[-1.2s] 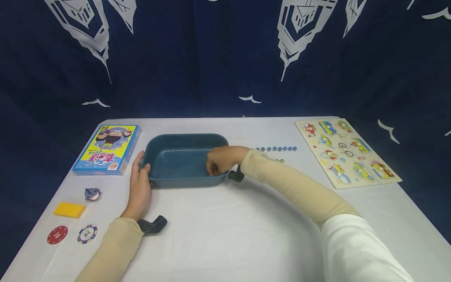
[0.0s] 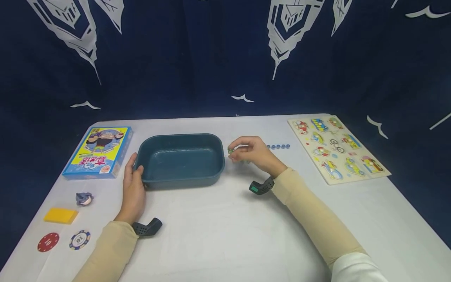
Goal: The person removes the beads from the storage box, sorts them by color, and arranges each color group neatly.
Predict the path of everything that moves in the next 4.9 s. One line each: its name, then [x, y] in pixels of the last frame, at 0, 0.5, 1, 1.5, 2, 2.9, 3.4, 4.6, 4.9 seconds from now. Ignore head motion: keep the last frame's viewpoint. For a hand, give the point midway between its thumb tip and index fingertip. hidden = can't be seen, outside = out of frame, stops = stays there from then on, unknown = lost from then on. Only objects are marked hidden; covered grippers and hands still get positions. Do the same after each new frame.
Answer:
green glass bead: [231, 151] [276, 147] [283, 156] stops
green glass bead: hidden hidden hidden hidden hidden hidden hidden [204, 159] [231, 151]
right hand: [236, 153] [280, 148] [288, 156] [287, 159] [278, 148] [207, 167] [211, 174] [209, 160] [236, 152]

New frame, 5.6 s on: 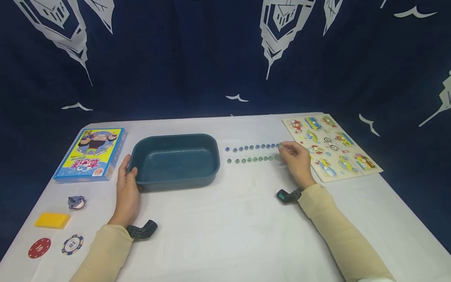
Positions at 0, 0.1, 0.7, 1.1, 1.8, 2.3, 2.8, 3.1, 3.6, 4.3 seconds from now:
green glass bead: [280, 146] [283, 149] [281, 156] stops
right hand: [285, 146] [287, 148] [286, 156] [290, 145] [221, 148] [187, 174] [184, 179] [173, 179] [166, 181] [149, 176]

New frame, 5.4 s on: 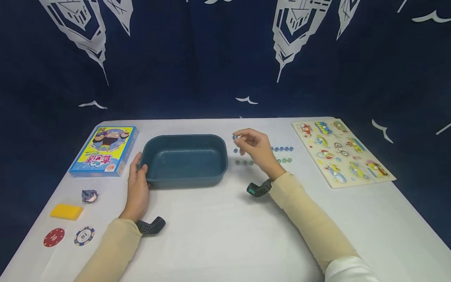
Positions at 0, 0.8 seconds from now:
blue glass bead: [235, 137] [301, 141]
right hand: [239, 139] [305, 139]

